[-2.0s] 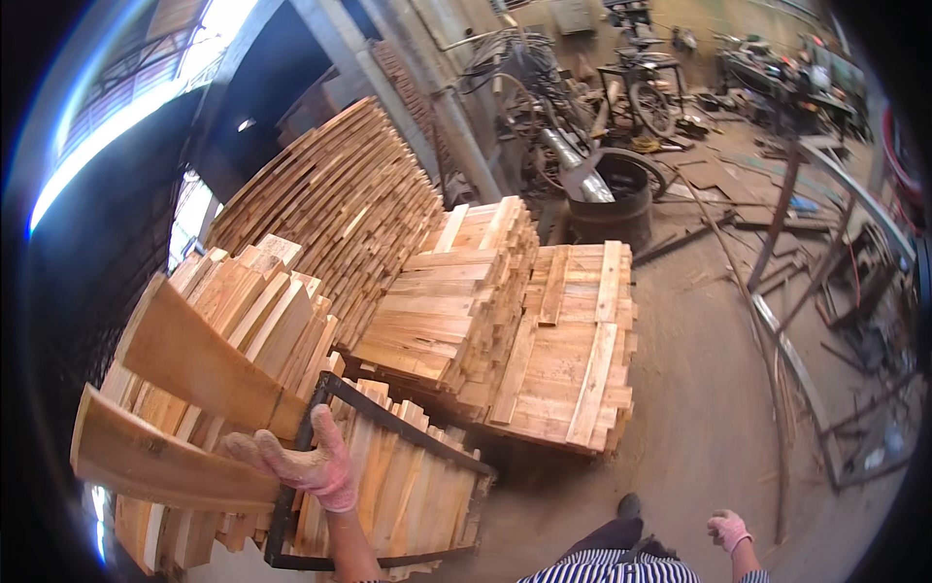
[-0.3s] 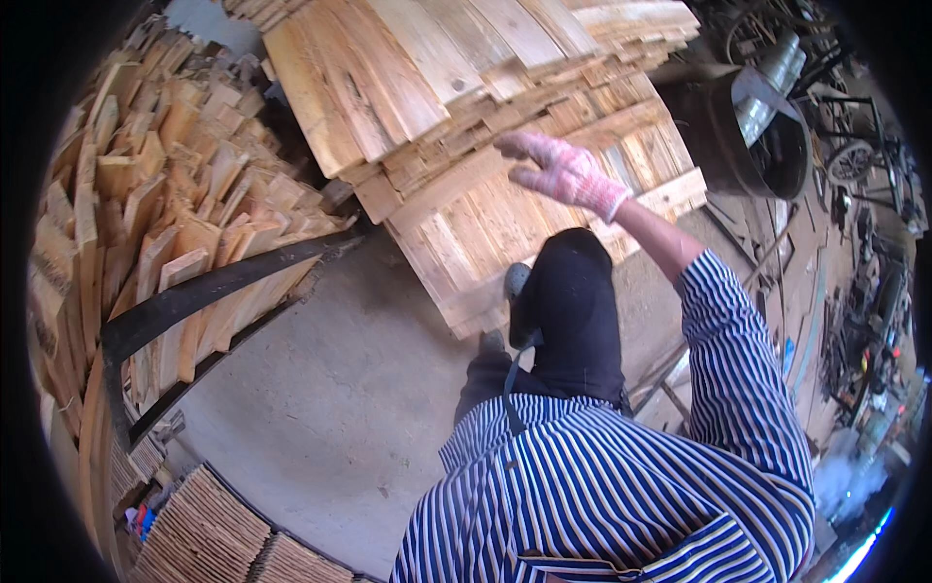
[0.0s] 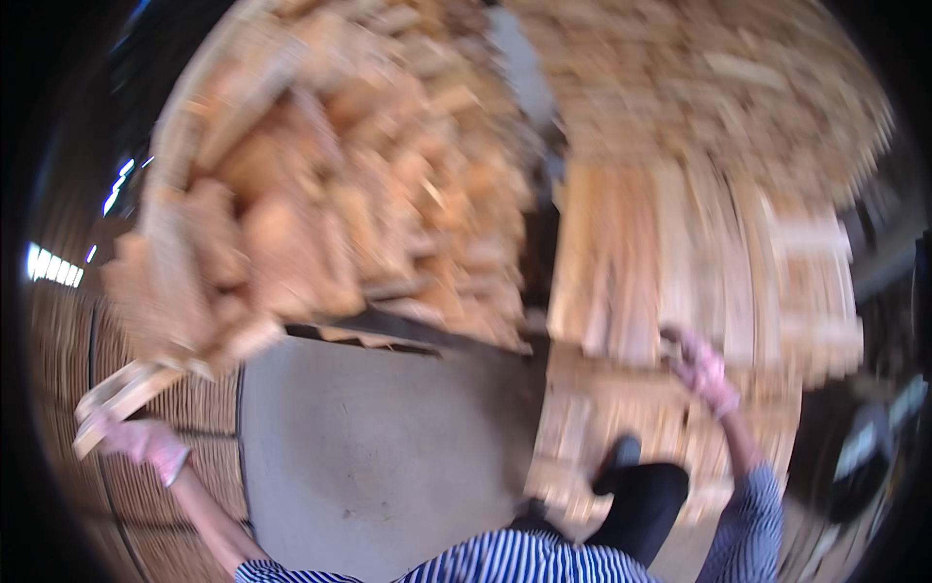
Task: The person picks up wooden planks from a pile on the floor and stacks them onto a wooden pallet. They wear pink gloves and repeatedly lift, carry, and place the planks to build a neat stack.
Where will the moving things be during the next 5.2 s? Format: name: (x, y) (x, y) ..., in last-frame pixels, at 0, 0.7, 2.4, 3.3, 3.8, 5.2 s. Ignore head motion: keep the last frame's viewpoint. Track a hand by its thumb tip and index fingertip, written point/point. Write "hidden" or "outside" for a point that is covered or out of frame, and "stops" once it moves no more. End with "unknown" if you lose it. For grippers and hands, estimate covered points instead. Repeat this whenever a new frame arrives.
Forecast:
orange-brown plank with dark knots: hidden (75, 304) hidden outside outside hidden
left hand: (155, 384)/(124, 375) (202, 434)/(191, 437) outside outside outside outside
right hand: (662, 364)/(662, 334) (164, 372)/(113, 291) unknown

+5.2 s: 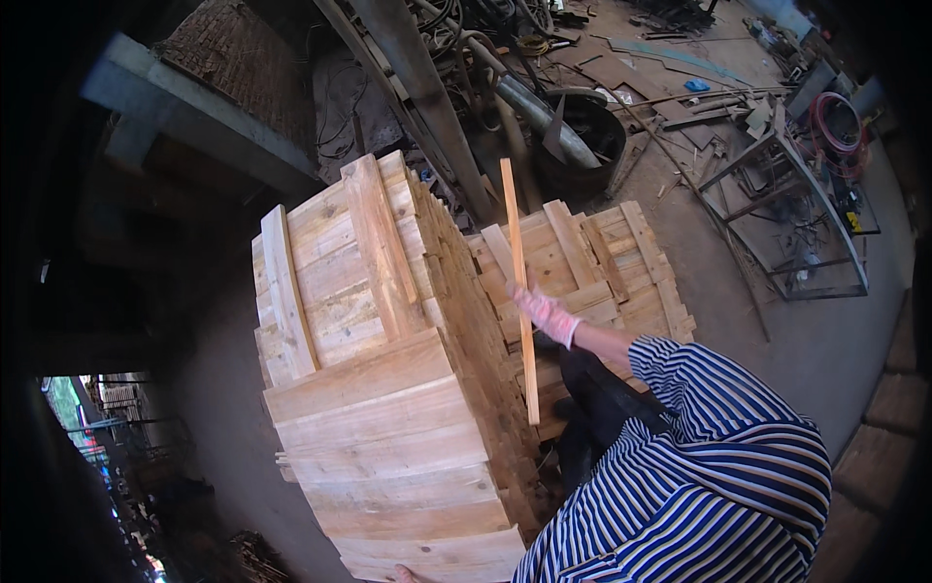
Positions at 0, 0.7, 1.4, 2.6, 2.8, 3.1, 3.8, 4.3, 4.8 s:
orange-brown plank with dark knots: (520, 291) (506, 219) (510, 232) (474, 281) (488, 282) (489, 202) (322, 367) (339, 362) (328, 468)
left hand: (401, 564)/(414, 572) (347, 263)/(324, 243) (342, 265)/(314, 250) (338, 262)/(318, 246) (347, 268)/(327, 245) (362, 250)/(331, 240) (405, 375)/(366, 397) (449, 557)/outside outside
right hand: (537, 291)/(509, 279) (496, 226)/(505, 223) (511, 240)/(519, 240) (492, 302)/(492, 287) (490, 296)/(488, 288) (497, 217)/(503, 200) (342, 358)/(325, 348) (334, 340)/(316, 331) (443, 543)/(412, 556)

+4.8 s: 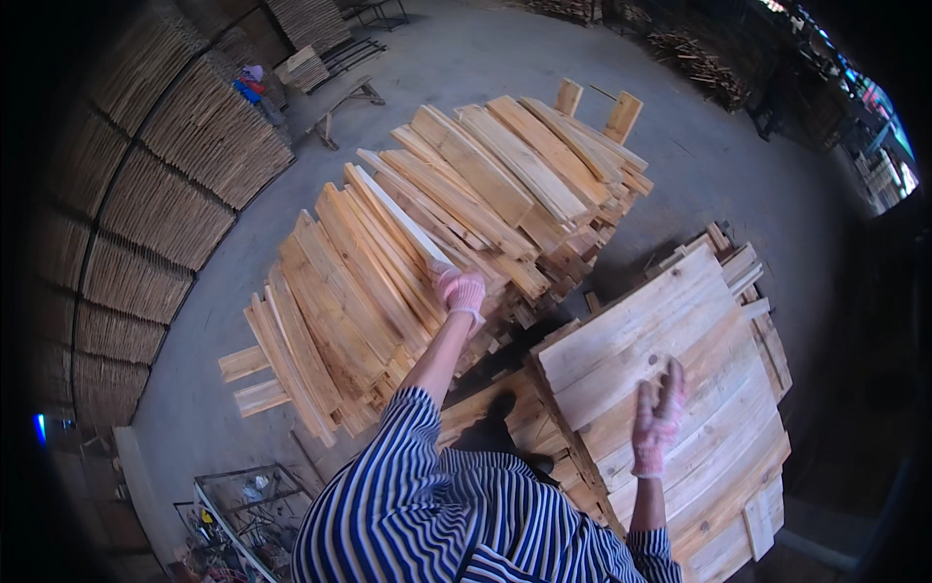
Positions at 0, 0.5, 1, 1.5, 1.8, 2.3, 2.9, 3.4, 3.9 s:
whitish plank with dark marks: (405, 226) (576, 266) (756, 489) (744, 497) (740, 499) (732, 505) stops
tan wooden plank: hidden hidden hidden hidden hidden (350, 254) (350, 245) (365, 244) (393, 273)
small bunch of rough tan planks: hidden hidden hidden hidden hidden (327, 267) (327, 262) (339, 252) (364, 265)
left hand: (472, 275)/(445, 263) (541, 421)/(517, 361) (634, 446)/(677, 393) (635, 464)/(675, 407) (657, 451)/(679, 388) (396, 318)/(363, 318) (374, 343)/(365, 331) (374, 328)/(402, 338) (363, 282)/(399, 276)
right hand: (642, 389)/(671, 363) (528, 262)/(577, 256) (729, 472)/(755, 478) (736, 495)/(747, 493) (747, 494)/(760, 493) (519, 334)/(536, 294) (378, 320)/(404, 277) (394, 294)/(411, 279) (425, 292)/(423, 305)

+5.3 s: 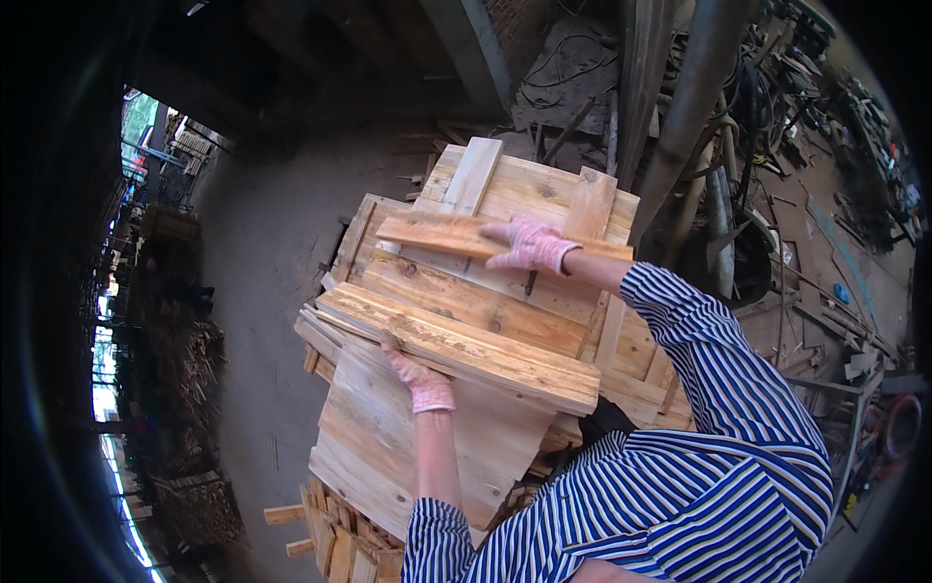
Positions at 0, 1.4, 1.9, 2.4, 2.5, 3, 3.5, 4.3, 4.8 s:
tan wooden plank: (502, 240) (483, 243) stops
small bunch of rough tan planks: (454, 347) (510, 190) (523, 187) (500, 200) stops
grained light wooden plank: hidden hidden hidden hidden hidden outside outside outside (340, 521)
smooth orange wooden plank: hidden hidden hidden hidden hidden outside outside outside (455, 491)
left hand: (381, 336)/(399, 316) (502, 234)/(457, 210) (546, 274)/(488, 238) (424, 525)/(407, 554) (443, 581)/outside outside outside outside (365, 530)/(329, 503)
right hand: (488, 272)/(485, 233) (485, 236)/(483, 194) (542, 174)/(535, 160) (492, 209)/(484, 180) (436, 312)/(415, 286) outside outside outside (461, 507)/(439, 457)

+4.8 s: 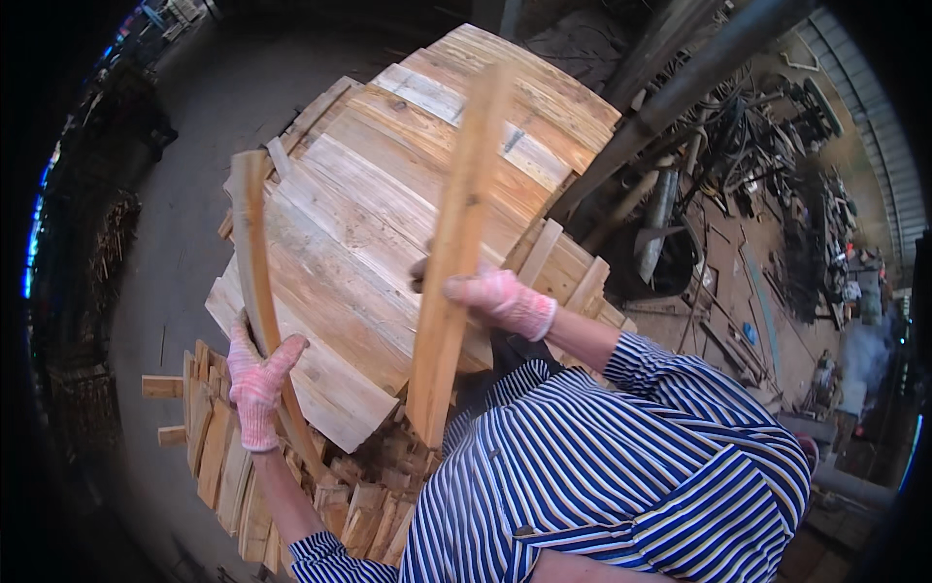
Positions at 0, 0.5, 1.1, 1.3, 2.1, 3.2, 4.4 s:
grained light wooden plank: (269, 321) (316, 332) (307, 336) (309, 335) (334, 343) (391, 358) (391, 358)
smooth orange wooden plank: (457, 255) (456, 346) (542, 228) (548, 232) (510, 132) hidden (515, 181)
left hand: (297, 336)/(258, 305) (336, 360)/(284, 321) (327, 370)/(278, 328) (327, 373)/(279, 331) (358, 370)/(308, 332) (385, 419)/(358, 476) (298, 548)/(298, 527)
right hand: (447, 292)/(422, 251) (439, 365)/(439, 362) (519, 242)/(519, 263) (524, 240)/(521, 255) (587, 166)/(564, 108) (443, 265)/(384, 242) (344, 482)/(303, 438)

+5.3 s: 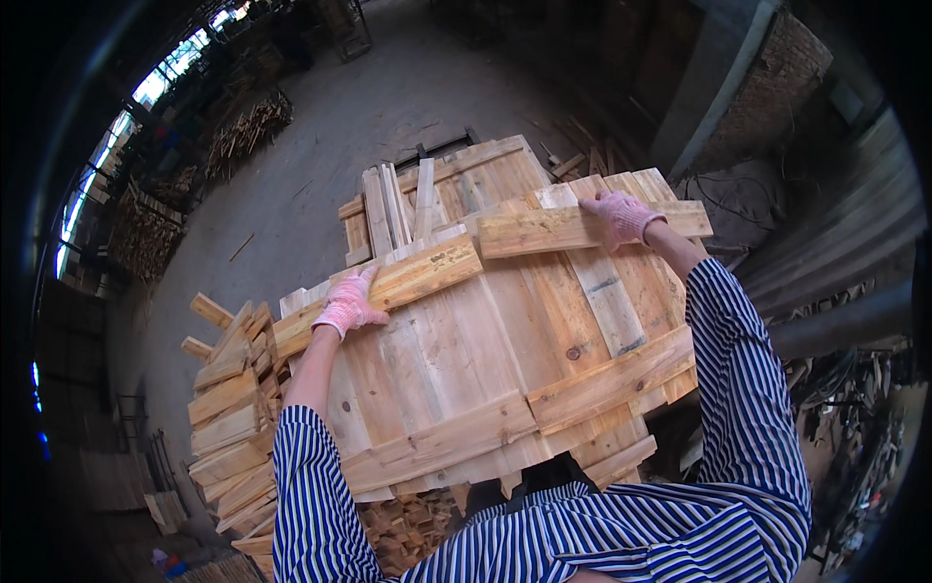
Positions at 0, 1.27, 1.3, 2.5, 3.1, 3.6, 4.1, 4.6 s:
yellowish rough wooden plank: (379, 296) (371, 278) stops
light brown wooden plank: (594, 227) (567, 216) stops
bunch of wide brown planks: outside outside outside outside outside (216, 542) (225, 345) (351, 327)
left hand: (385, 323)/(373, 264) (344, 525)/(360, 542) (344, 530)/(363, 545) outside outside/(361, 579) (284, 549)/(280, 532) (316, 393)/(292, 368) (324, 351)/(323, 331)
right hand: (613, 250)/(585, 207) (512, 244)/(472, 206) (487, 266)/(444, 231) outside/(327, 573) outside/(348, 565) (287, 567)/(240, 519) (300, 419)/(264, 311) (382, 340)/(431, 250)

